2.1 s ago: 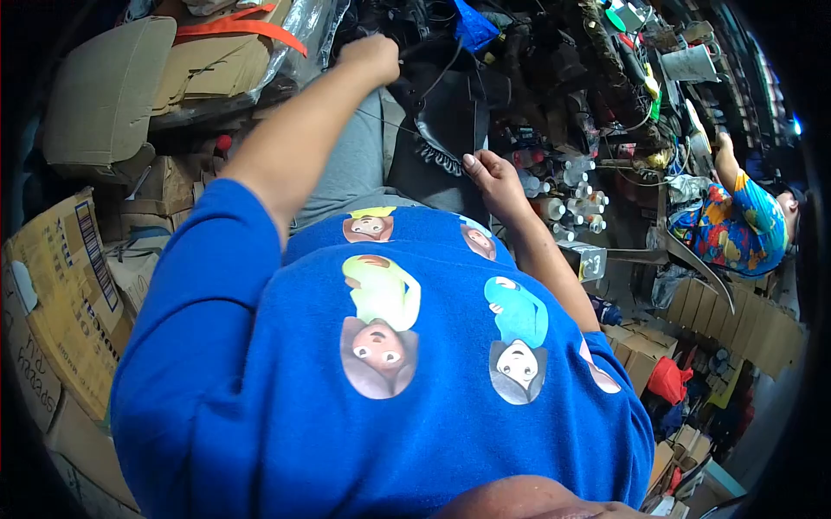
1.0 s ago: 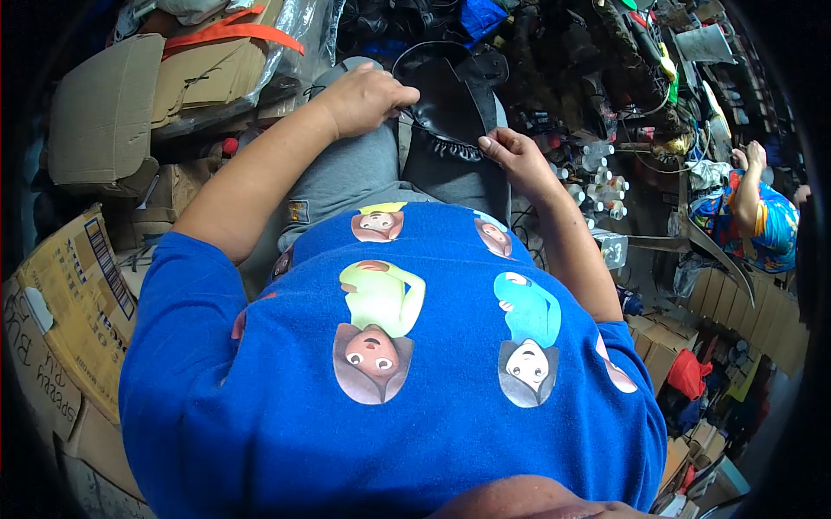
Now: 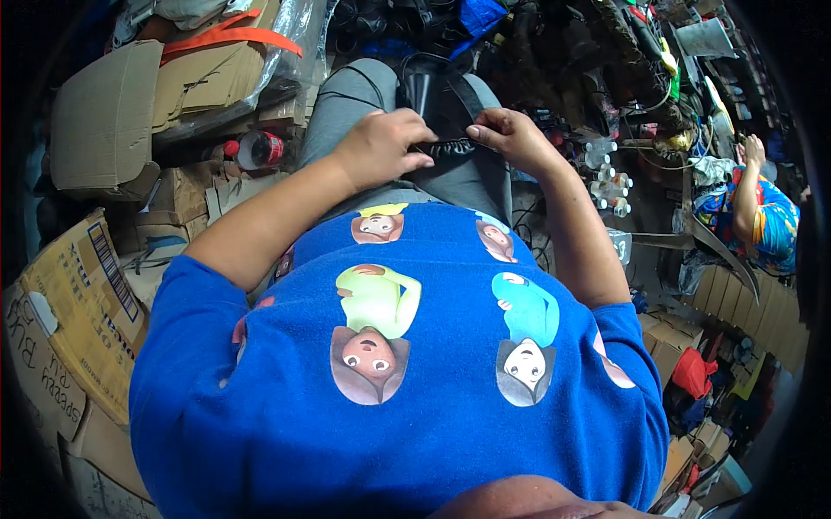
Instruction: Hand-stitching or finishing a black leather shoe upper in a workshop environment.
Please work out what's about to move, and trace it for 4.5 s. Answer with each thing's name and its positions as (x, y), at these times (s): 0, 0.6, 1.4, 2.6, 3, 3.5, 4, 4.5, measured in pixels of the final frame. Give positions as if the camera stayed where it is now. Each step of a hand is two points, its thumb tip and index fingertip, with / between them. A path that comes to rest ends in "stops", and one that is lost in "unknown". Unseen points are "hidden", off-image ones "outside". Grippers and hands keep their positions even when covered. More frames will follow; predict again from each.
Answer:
black leather shoe upper: (438, 104) (439, 105) (439, 108) (453, 129) (448, 107) (454, 113) (447, 122) (449, 123)
needle with black thread: hidden (400, 124) hidden (392, 159) (390, 137) (389, 115) hidden hidden
left hand: (424, 166)/(429, 139) (386, 122)/(396, 118) (395, 125)/(408, 116) (394, 148)/(415, 138) (411, 111)/(424, 87) (411, 122)/(417, 100) (410, 139)/(417, 98) (409, 134)/(406, 93)
right hand: (467, 134)/(477, 139) (475, 140)/(483, 141) (478, 141)/(487, 141) (497, 175)/(506, 181) (482, 141)/(490, 138) (484, 146)/(491, 152) (474, 158)/(483, 164) (478, 160)/(488, 160)

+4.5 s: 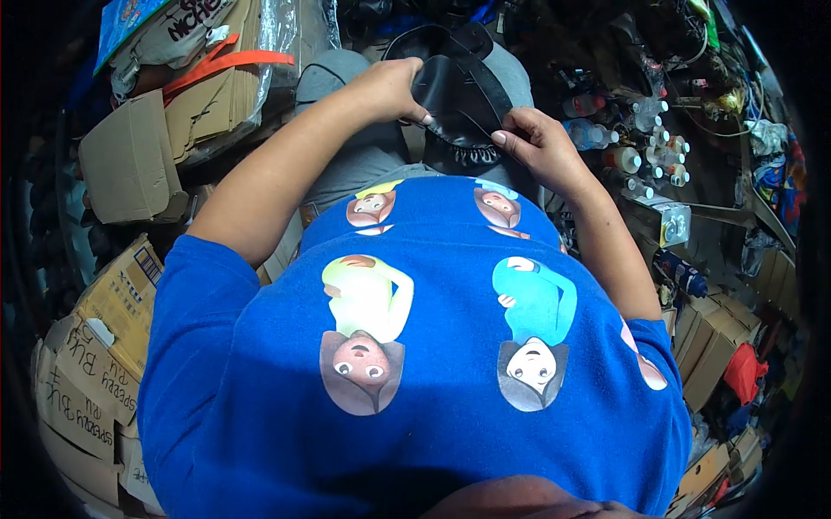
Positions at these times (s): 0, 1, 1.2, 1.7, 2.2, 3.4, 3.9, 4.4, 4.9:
black leather shoe upper: (461, 101) (466, 83) (478, 91) (475, 105) (471, 107) (468, 91) (470, 86) stops
needle with black thread: hidden (438, 153) hidden hidden hidden hidden (456, 113) (461, 110) (467, 108)
left hand: (423, 119)/(414, 76) (442, 157)/(444, 128) (445, 108)/(440, 98) (472, 100)/(478, 96) (464, 101)/(479, 100) (409, 97)/(444, 86) (429, 123)/(443, 113) (431, 111)/(446, 108) (443, 107)/(456, 106)
right hand: (495, 140)/(508, 137) (494, 131)/(511, 138) (519, 143)/(537, 150) (514, 120)/(498, 108) (508, 133)/(492, 117) (501, 134)/(486, 117) (505, 144)/(484, 126) (514, 122)/(487, 112) (506, 124)/(483, 112)

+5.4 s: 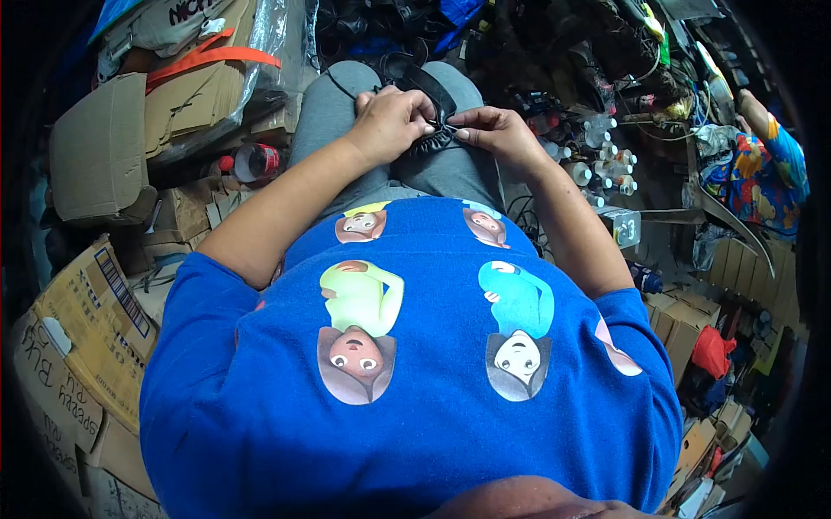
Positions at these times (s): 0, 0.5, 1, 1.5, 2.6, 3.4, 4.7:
black leather shoe upper: (435, 106) (434, 111) (440, 102) (424, 106) (411, 108) (427, 130) (418, 110)
needle with black thread: (438, 125) (466, 132) hidden hidden hidden hidden hidden
needle with black thread: (448, 125) (422, 128) hidden hidden (69, 122) hidden hidden
left hand: (426, 130)/(428, 120) (410, 125)/(412, 123) (437, 126)/(436, 125) (400, 132)/(411, 129) (68, 119)/(63, 116) (440, 124)/(445, 120) (305, 87)/(305, 83)
right hand: (458, 133)/(450, 122) (474, 135)/(475, 132) (503, 107)/(507, 100) (475, 136)/(466, 131) (615, 222)/(614, 216) (463, 135)/(458, 124) (618, 162)/(603, 149)

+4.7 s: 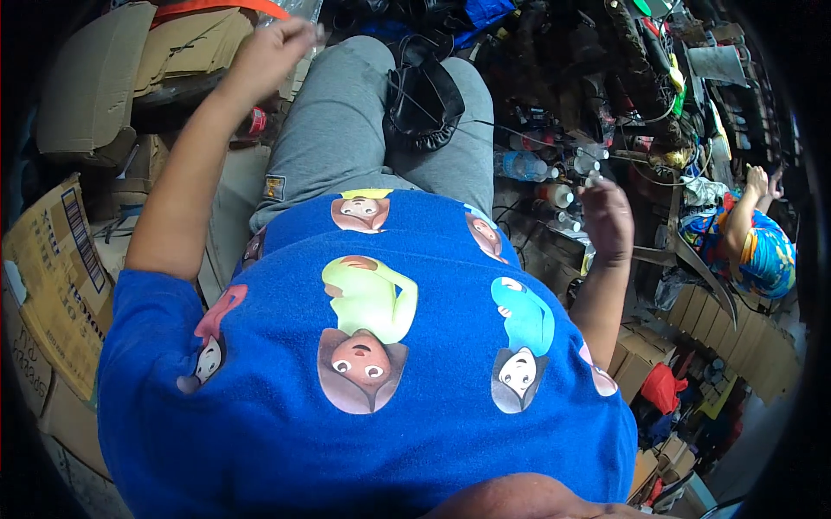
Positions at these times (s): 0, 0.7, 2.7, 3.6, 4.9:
black leather shoe upper: (425, 101) (425, 101) (426, 120) (435, 100) (435, 98)
left hand: (317, 52)/(318, 47) (257, 15)/outside (438, 120)/(456, 117) (412, 115)/(430, 114) (409, 121)/(427, 115)
right hand: (610, 195)/(598, 180) (581, 186)/(573, 177) (474, 133)/(463, 122) (481, 140)/(463, 125) (469, 144)/(459, 125)

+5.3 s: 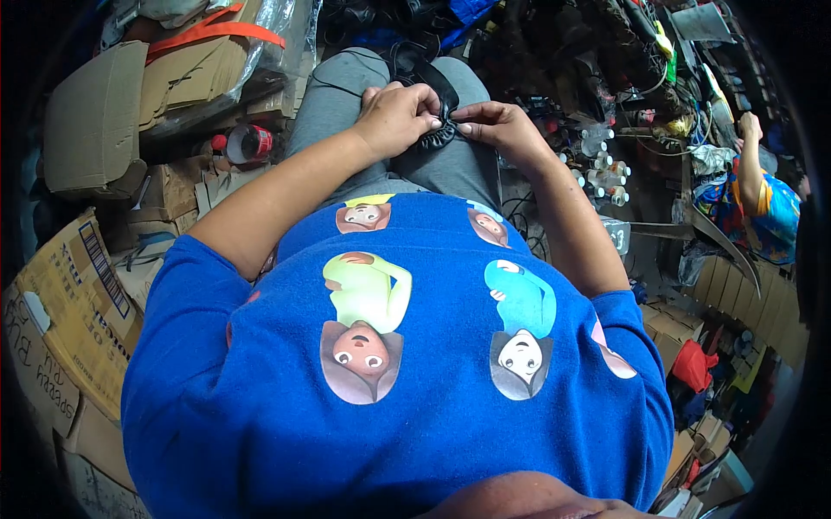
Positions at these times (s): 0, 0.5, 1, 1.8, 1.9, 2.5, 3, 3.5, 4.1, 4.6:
black leather shoe upper: (438, 99) (437, 96) (445, 94) (422, 98) (422, 98) (422, 98) (426, 124) (427, 122) (430, 99) (417, 98)
needle with black thread: (445, 119) (484, 116) (495, 110) (565, 91) (556, 92) (503, 104) (461, 116) (456, 122) hidden hidden
needle with black thread: (453, 118) (432, 116) hidden hidden hidden hidden hidden hidden hidden (273, 25)
left hand: (436, 124)/(434, 116) (417, 118)/(419, 113) (429, 120)/(434, 120) (276, 49)/(283, 52) (365, 24)/(381, 36) (129, 87)/(128, 76) (441, 117)/(446, 108) (436, 121)/(450, 120) (411, 125)/(410, 104) (271, 21)/(283, 50)
right hand: (459, 129)/(454, 119) (476, 128)/(481, 123) (498, 100)/(505, 96) (579, 91)/(566, 90) (579, 55)/(556, 53) (599, 209)/(598, 200) (471, 120)/(469, 112) (469, 135)/(461, 123) (512, 123)/(507, 125) (544, 164)/(550, 172)

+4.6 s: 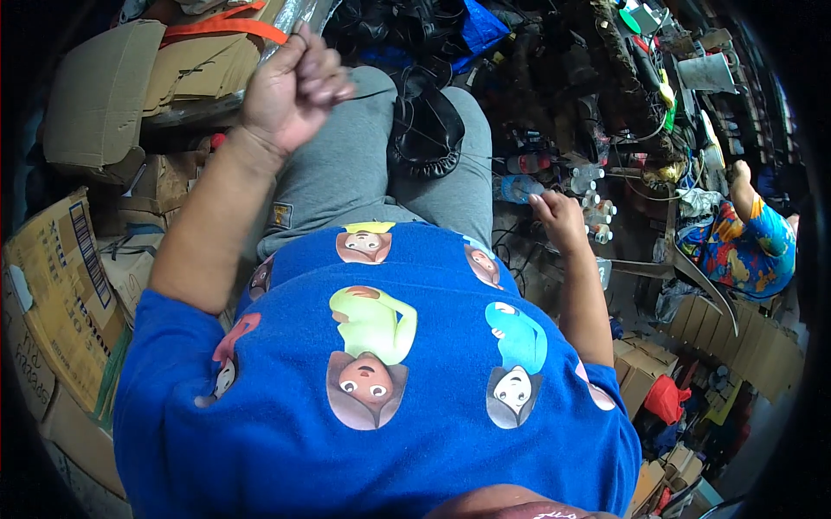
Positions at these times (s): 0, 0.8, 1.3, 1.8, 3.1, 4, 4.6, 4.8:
black leather shoe upper: (426, 127) (422, 123) (438, 111) (431, 119) (429, 143) (427, 147) (427, 147) (436, 133)
left hand: (294, 26)/(302, 59) (424, 80)/(396, 67) (398, 61)/(396, 50) (422, 186)/(426, 160) (445, 139)/(461, 142) (447, 147)/(459, 144) (440, 149)/(458, 145) (422, 124)/(443, 121)
right hand: (534, 200)/(540, 208) (446, 146)/(451, 121) (449, 160)/(462, 170) (461, 145)/(477, 149) (485, 172)/(473, 159) (473, 163)/(465, 153) stops

